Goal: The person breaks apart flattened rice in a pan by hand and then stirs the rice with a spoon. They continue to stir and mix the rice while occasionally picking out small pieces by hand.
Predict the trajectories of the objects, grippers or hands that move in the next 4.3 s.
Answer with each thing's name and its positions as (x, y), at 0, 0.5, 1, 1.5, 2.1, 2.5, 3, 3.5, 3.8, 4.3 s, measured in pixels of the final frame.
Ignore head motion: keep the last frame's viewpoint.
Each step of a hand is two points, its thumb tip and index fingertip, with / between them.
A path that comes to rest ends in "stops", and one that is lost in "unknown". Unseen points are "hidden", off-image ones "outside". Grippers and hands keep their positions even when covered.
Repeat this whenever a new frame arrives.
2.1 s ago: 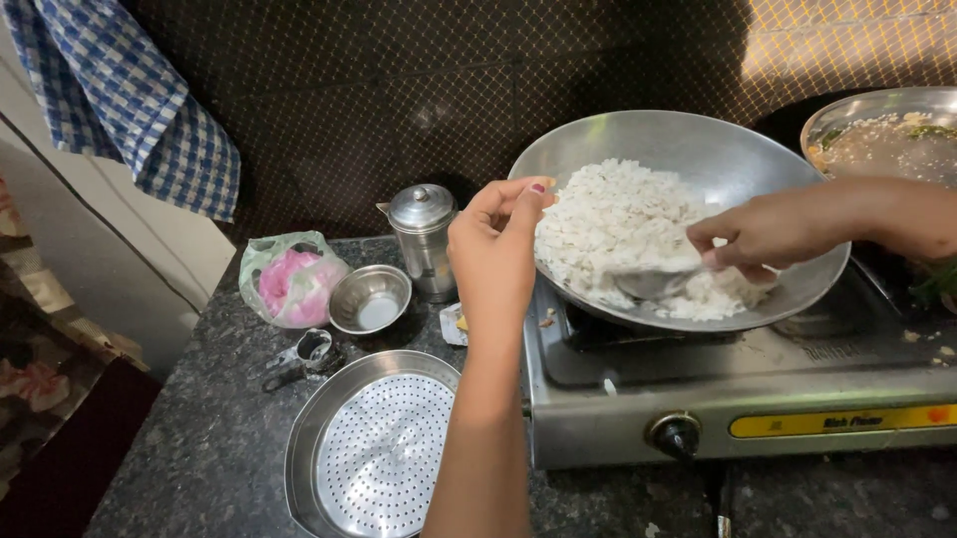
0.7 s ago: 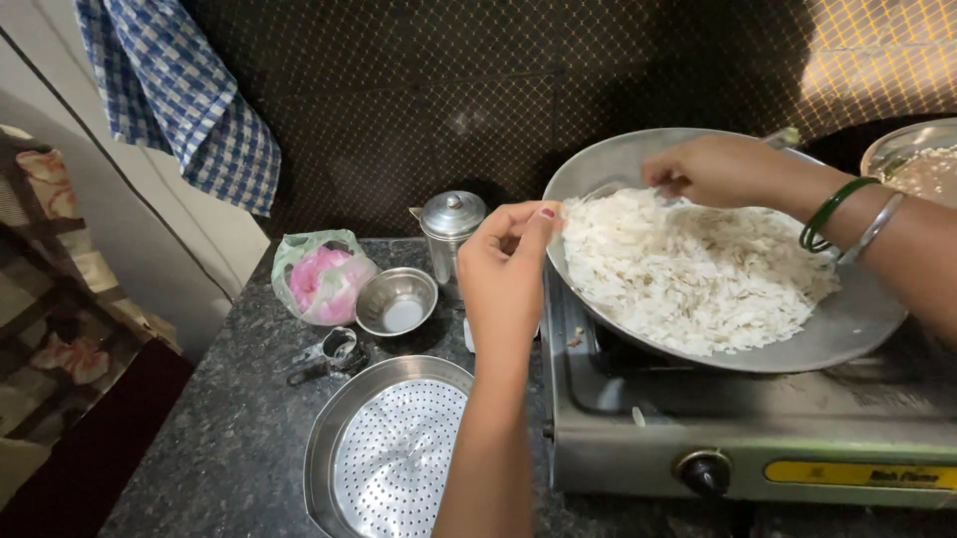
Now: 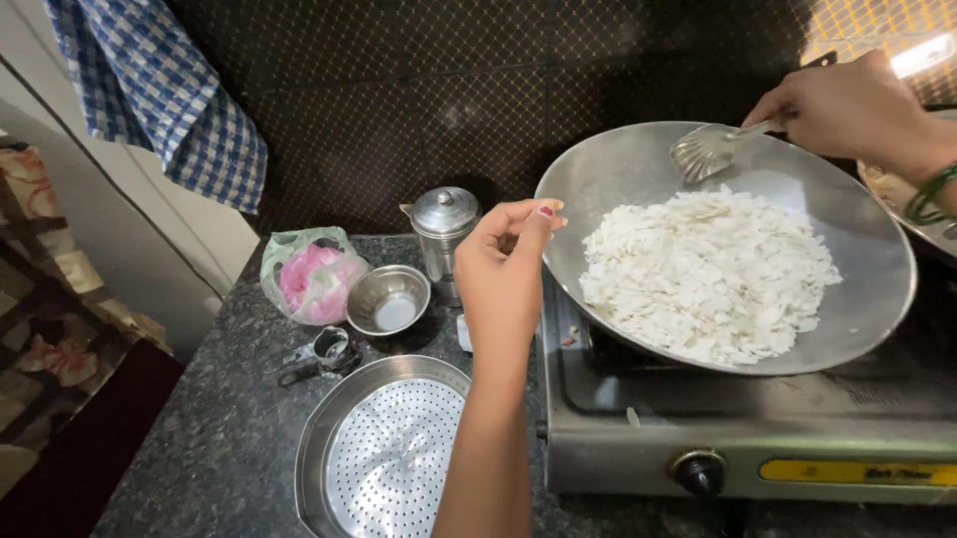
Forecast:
steel serving spoon: (766, 126) (655, 217) (791, 133) (778, 177) (827, 256) (709, 265) (780, 228) (756, 229) (772, 233) (797, 228)
white flattened rice: (707, 276) (722, 286) (716, 278) (713, 279) (704, 280) (660, 266) (690, 260) (759, 303) (727, 279) (786, 288)
left hand: (542, 212)/(552, 206) (542, 214)/(553, 208) (577, 205)/(584, 200) (583, 203)/(589, 196) (583, 199)/(592, 194) (586, 201)/(592, 195) (603, 206)/(608, 199) (660, 241)/(639, 222) (672, 282)/(663, 242) (674, 257)/(667, 235)
right hand: (775, 130)/(755, 133) (658, 229)/(645, 232) (800, 148)/(784, 136) (779, 200)/(760, 186) (830, 258)/(833, 251) (701, 259)/(720, 257) (788, 206)/(795, 198) (767, 223)/(767, 220) (775, 225)/(749, 222) (807, 230)/(768, 185)

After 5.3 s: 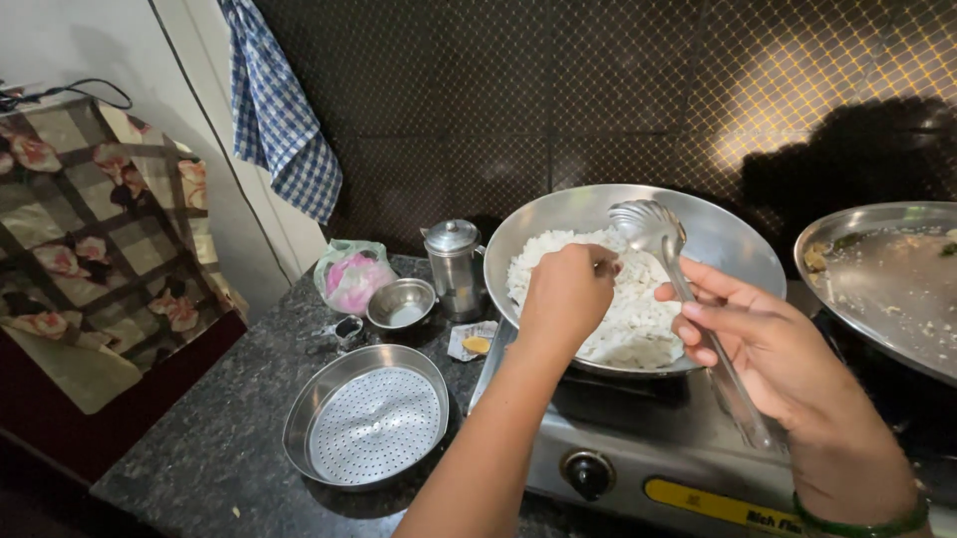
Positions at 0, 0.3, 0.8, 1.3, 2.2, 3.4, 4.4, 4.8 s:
steel serving spoon: (691, 303) (688, 313) (696, 305) (640, 275) (539, 211) (538, 255) (548, 243) (607, 233)
white flattened rice: (616, 302) (616, 302) (616, 302) (616, 302) (591, 303) (600, 303) (612, 305) (623, 306)
left hand: (612, 266)/(613, 263) (608, 268)/(611, 257) (613, 267)/(616, 249) (664, 279)/(645, 255) (527, 226)/(527, 232) (532, 244)/(529, 240) (539, 236)/(541, 233) (586, 245)/(590, 240)
right hand: (694, 307)/(665, 263) (691, 305)/(671, 266) (703, 292)/(669, 253) (657, 300)/(649, 235) (686, 282)/(661, 251) (697, 293)/(668, 260) (708, 307)/(675, 269) (723, 311)/(687, 277)

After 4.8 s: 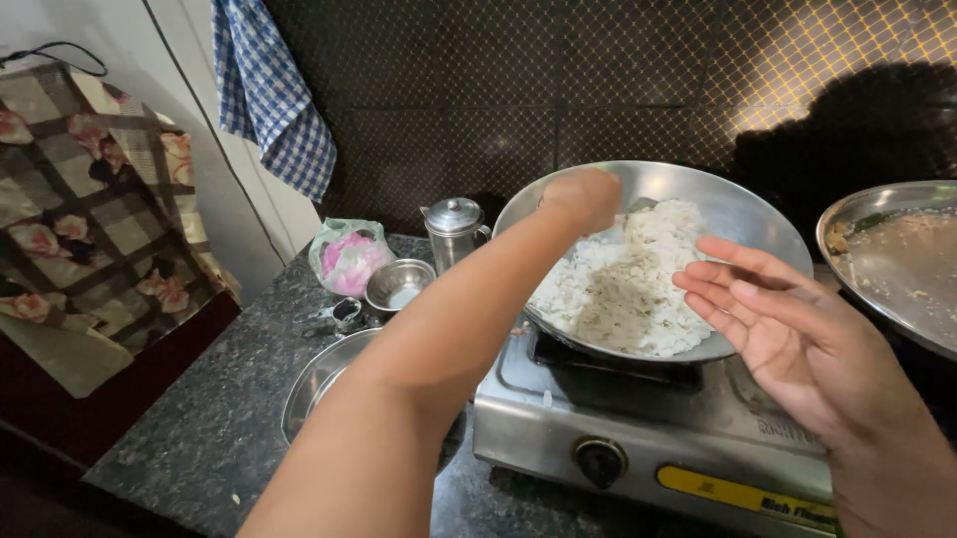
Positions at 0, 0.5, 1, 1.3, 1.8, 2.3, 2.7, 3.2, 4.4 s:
steel serving spoon: (613, 206) (572, 208) (547, 227) (566, 232) (547, 238) (572, 242) (590, 224) (592, 211) (775, 194)
left hand: (591, 219)/(595, 213) (546, 218)/(563, 218) (556, 236)/(552, 222) (580, 225)/(579, 220) (539, 232)/(539, 221) (570, 242)/(570, 234) (568, 218)/(572, 219) (580, 231)/(579, 195) (559, 232)/(561, 211)
right hand: (743, 284)/(703, 249) (735, 287)/(694, 255) (728, 293)/(685, 264) (735, 290)/(688, 263) (718, 292)/(677, 265) (721, 292)/(679, 265) (714, 286)/(676, 260) (651, 275)/(629, 251) (792, 205)/(784, 206)

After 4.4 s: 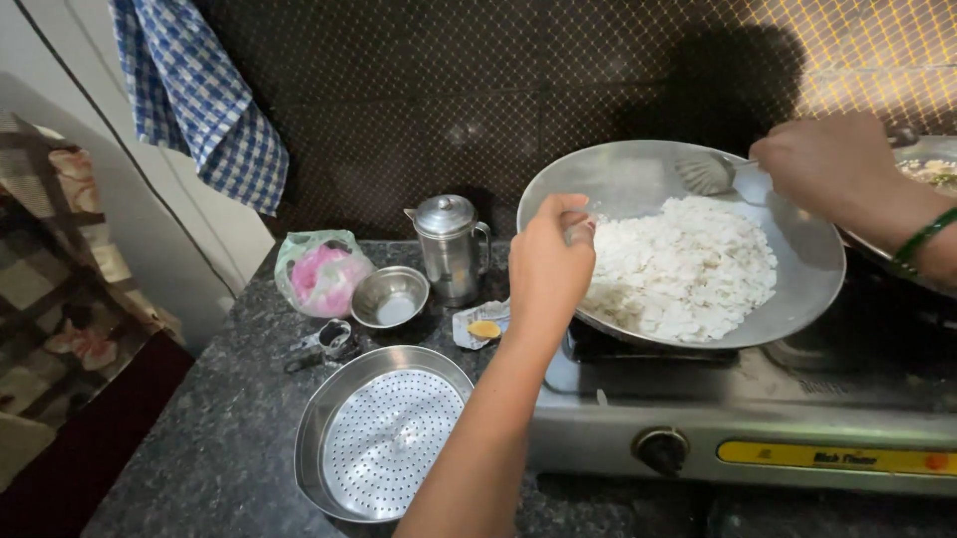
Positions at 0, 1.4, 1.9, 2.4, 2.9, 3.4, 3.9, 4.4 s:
steel serving spoon: (763, 161) (715, 234) (760, 184) (742, 278) (707, 219) (688, 290) (728, 241) (745, 159)
large metal wok: (682, 244) (675, 245) (665, 246) (665, 247) (667, 248) (668, 246) (670, 249) (662, 247)
white flattened rice: (676, 269) (670, 283) (665, 283) (653, 285) (640, 274) (637, 261) (647, 264) (639, 265)
left hand: (581, 226)/(577, 203) (551, 233)/(567, 206) (559, 234)/(575, 205) (556, 235)/(570, 209) (541, 220)/(556, 193) (540, 223)/(557, 199) (539, 223)/(556, 200) (517, 225)/(533, 199)
right hand: (781, 171)/(772, 172) (706, 227)/(731, 239) (773, 189)/(759, 180) (738, 290)/(756, 283) (703, 222)/(712, 232) (694, 287)/(689, 293) (723, 245)/(719, 244) (750, 173)/(744, 165)

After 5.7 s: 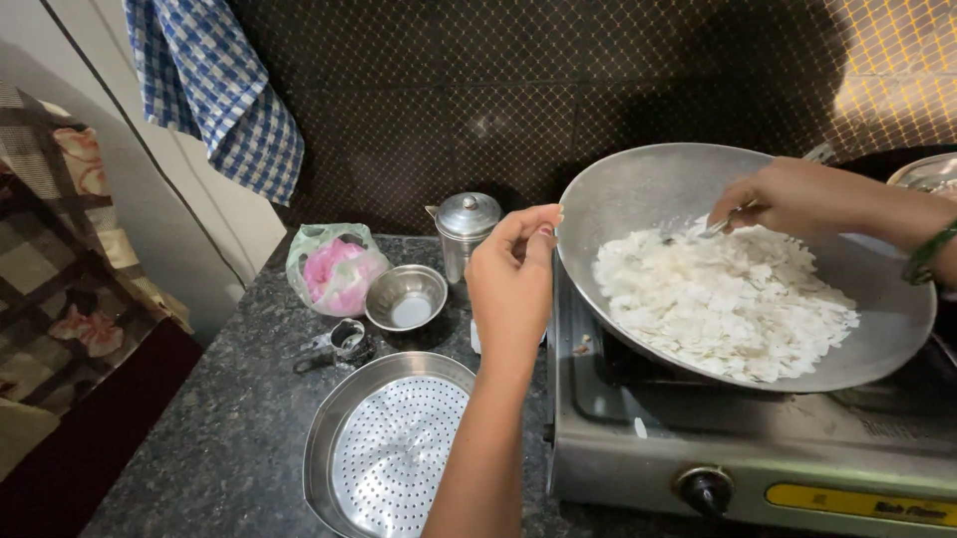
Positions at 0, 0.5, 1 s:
steel serving spoon: (724, 221) (818, 166) (780, 264)
left hand: (542, 227)/(554, 211) (561, 230)/(569, 210) (562, 228)/(571, 207)
right hand: (730, 223)/(714, 219) (863, 168)/(834, 163) (776, 279)/(778, 266)

